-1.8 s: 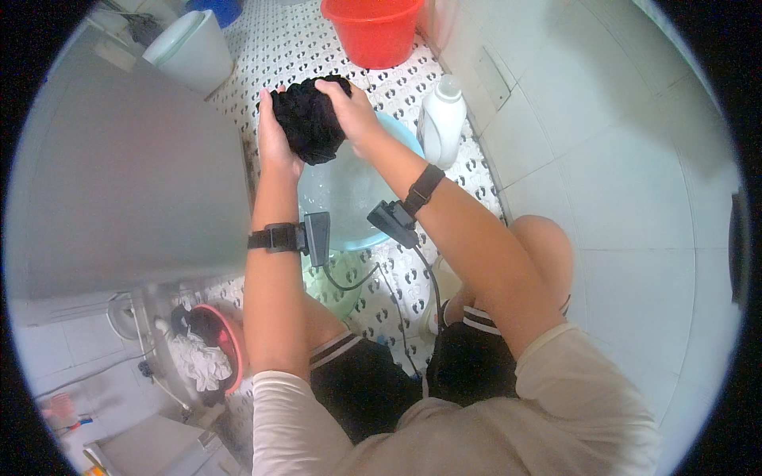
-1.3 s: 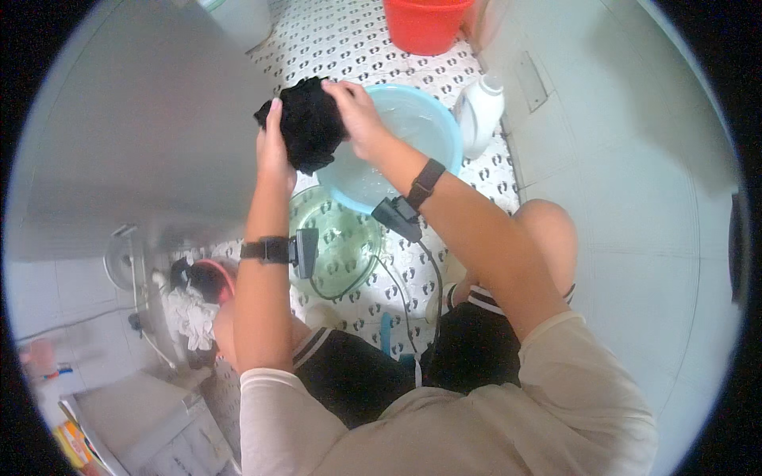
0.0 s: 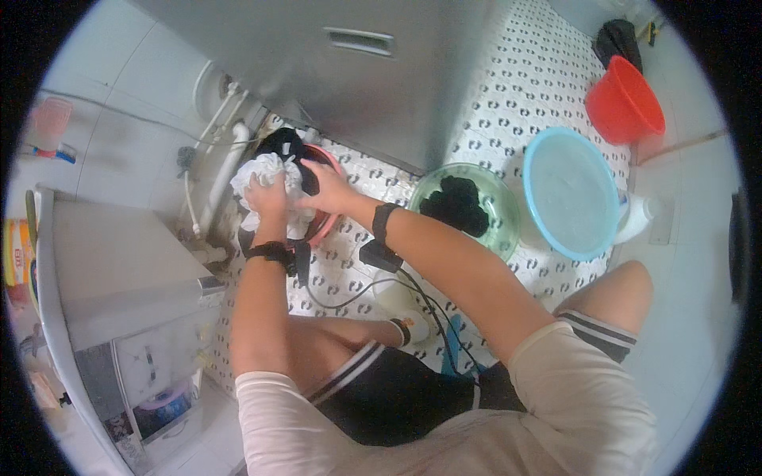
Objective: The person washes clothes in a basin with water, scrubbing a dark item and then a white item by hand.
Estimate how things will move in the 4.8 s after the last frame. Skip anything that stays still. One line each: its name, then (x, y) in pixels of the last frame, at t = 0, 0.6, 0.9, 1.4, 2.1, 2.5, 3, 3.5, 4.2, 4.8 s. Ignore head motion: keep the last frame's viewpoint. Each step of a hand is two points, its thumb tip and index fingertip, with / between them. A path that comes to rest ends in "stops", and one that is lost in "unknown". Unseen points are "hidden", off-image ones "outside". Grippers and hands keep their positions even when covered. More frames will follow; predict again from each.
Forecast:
white garment: (273, 190) (267, 190) (290, 167) (608, 142) (629, 172) (575, 193) (567, 192) (559, 192) (567, 200) (585, 212)
left hand: (284, 171)/(251, 173) (273, 192)/(251, 185) (298, 164)/(288, 148) (517, 124)/(461, 52) (564, 154)/(551, 144) (552, 152)/(536, 141) (538, 217)/(552, 159) (548, 208)/(546, 173) (552, 193)/(546, 168) (556, 206)/(553, 175)
right hand: (296, 203)/(306, 158) (273, 184)/(296, 167) (302, 152)/(310, 134) (573, 88)/(542, 64) (654, 180)/(637, 159) (581, 196)/(581, 183) (553, 221)/(574, 172) (548, 204)/(561, 179) (565, 192)/(573, 172) (574, 215)/(588, 197)

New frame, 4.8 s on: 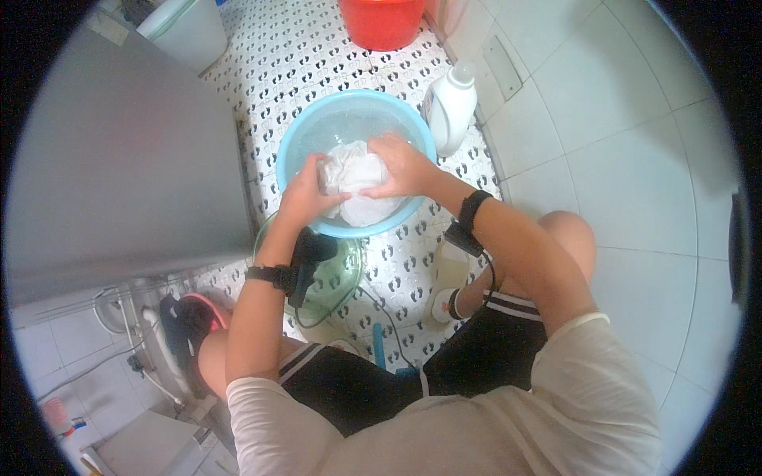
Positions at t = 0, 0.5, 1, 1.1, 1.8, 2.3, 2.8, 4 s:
white garment: (358, 181) (357, 180) (352, 183) (357, 184) (351, 176) (347, 156) (358, 175) (353, 181)
left hand: (343, 193)/(320, 167) (350, 209)/(323, 149) (347, 192)/(327, 155) (345, 190)/(334, 157) (335, 178)/(326, 147) (331, 168)/(321, 139) (345, 198)/(324, 155) (342, 192)/(338, 180)
right hand: (364, 185)/(365, 152) (373, 207)/(355, 145) (351, 187)/(354, 157) (354, 178)/(359, 160) (351, 174)/(350, 137) (366, 161)/(357, 129) (370, 191)/(360, 146) (353, 183)/(348, 171)

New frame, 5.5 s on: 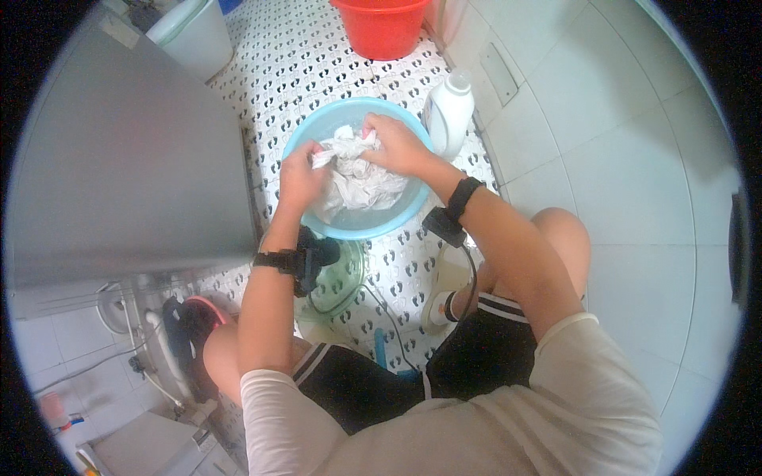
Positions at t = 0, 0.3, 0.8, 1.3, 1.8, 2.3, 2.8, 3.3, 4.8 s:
white garment: (357, 170) (355, 170) (357, 185) (359, 187) (356, 189) (350, 193) (358, 195) (356, 156) (362, 185)
left hand: (330, 163)/(320, 155) (327, 183)/(316, 168) (347, 204)/(331, 164) (358, 213)/(341, 154) (362, 202)/(353, 178) (356, 198)/(340, 174) (342, 193)/(337, 174) (328, 151)/(319, 131) (350, 183)/(345, 158)
right hand: (365, 158)/(369, 137) (375, 160)/(372, 145) (373, 186)/(376, 156) (375, 207)/(363, 150) (361, 187)/(359, 165) (358, 199)/(355, 170) (355, 178)/(358, 159) (360, 129)/(370, 111) (361, 180)/(358, 161)

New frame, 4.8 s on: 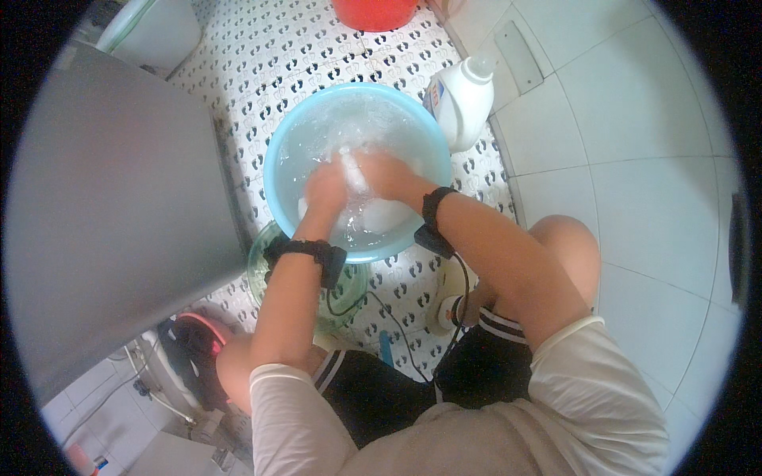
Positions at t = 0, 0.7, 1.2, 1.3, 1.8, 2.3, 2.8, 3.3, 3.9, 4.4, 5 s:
white garment: (356, 183) (351, 190) (344, 173) (343, 177) (361, 191) (356, 183) (357, 187) (353, 195) (340, 166) (353, 200) (355, 190)
left hand: (342, 182)/(334, 152) (344, 193)/(327, 165) (325, 174)/(308, 146) (323, 186)/(308, 158) (342, 221)/(325, 174) (353, 212)/(322, 139) (354, 194)/(338, 156) (346, 192)/(335, 168) (311, 173)/(301, 141) (339, 229)/(328, 191) (345, 215)/(307, 148)
right hand: (355, 180)/(350, 157) (350, 194)/(346, 159) (345, 163)/(351, 129) (347, 177)/(355, 140) (389, 214)/(375, 158) (376, 205)/(352, 127) (362, 188)/(350, 165) (353, 185)/(349, 163) (354, 165)/(346, 126) (381, 221)/(374, 182) (388, 212)/(358, 144)

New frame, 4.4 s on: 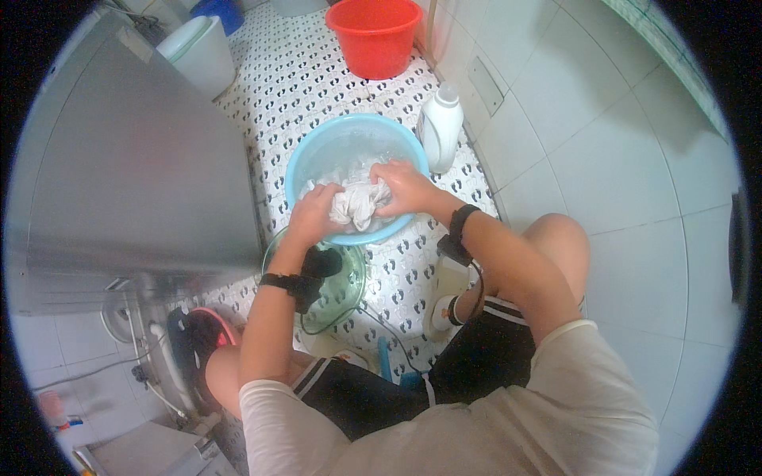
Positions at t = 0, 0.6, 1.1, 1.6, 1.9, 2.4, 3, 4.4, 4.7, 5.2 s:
white garment: (357, 198) (361, 196) (359, 202) (357, 204) (353, 200) (359, 173) (358, 196) (359, 204) (361, 199) (355, 195)
left hand: (345, 222)/(338, 190) (352, 218)/(324, 160) (359, 215)/(340, 165) (345, 204)/(343, 195) (346, 207)/(333, 186) (347, 174)/(336, 155) (349, 214)/(340, 176) (353, 206)/(352, 198) (361, 208)/(350, 187) (344, 202)/(343, 175)
right hand: (379, 213)/(374, 183) (387, 216)/(364, 159) (371, 215)/(357, 179) (364, 201)/(364, 194) (362, 208)/(358, 180) (366, 176)/(358, 143) (378, 212)/(366, 174) (362, 198)/(362, 198) (365, 201)/(365, 194) (364, 193)/(357, 173)

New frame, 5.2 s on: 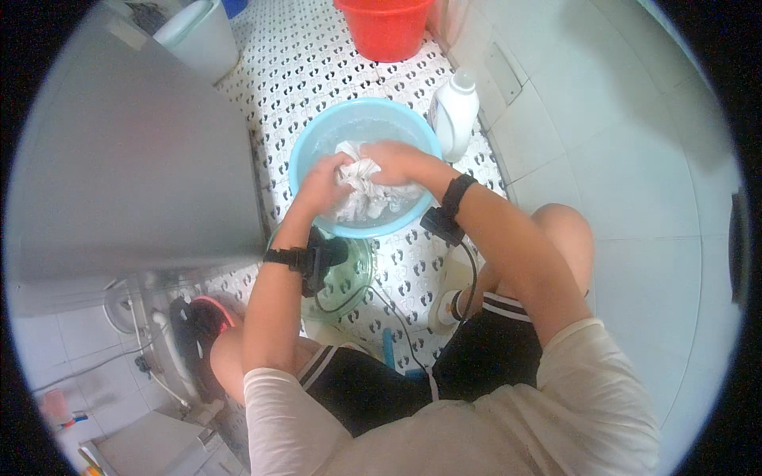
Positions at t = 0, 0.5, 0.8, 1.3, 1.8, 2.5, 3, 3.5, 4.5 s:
white garment: (362, 184) (355, 151) (365, 181) (366, 182) (362, 185) (362, 183) (360, 187) (358, 158) (372, 187)
left hand: (350, 191)/(349, 163) (336, 172)/(336, 145) (350, 215)/(351, 192) (358, 211)/(343, 147) (358, 207)/(353, 157) (354, 183)/(353, 179) (352, 185)/(342, 159) (346, 172)/(341, 143) (369, 216)/(341, 154)
right hand: (371, 182)/(364, 161) (379, 155)/(380, 139) (389, 199)/(394, 183) (390, 212)/(373, 150) (377, 200)/(351, 141) (367, 178)/(367, 173) (369, 187)/(360, 154) (374, 165)/(367, 133) (389, 204)/(376, 140)

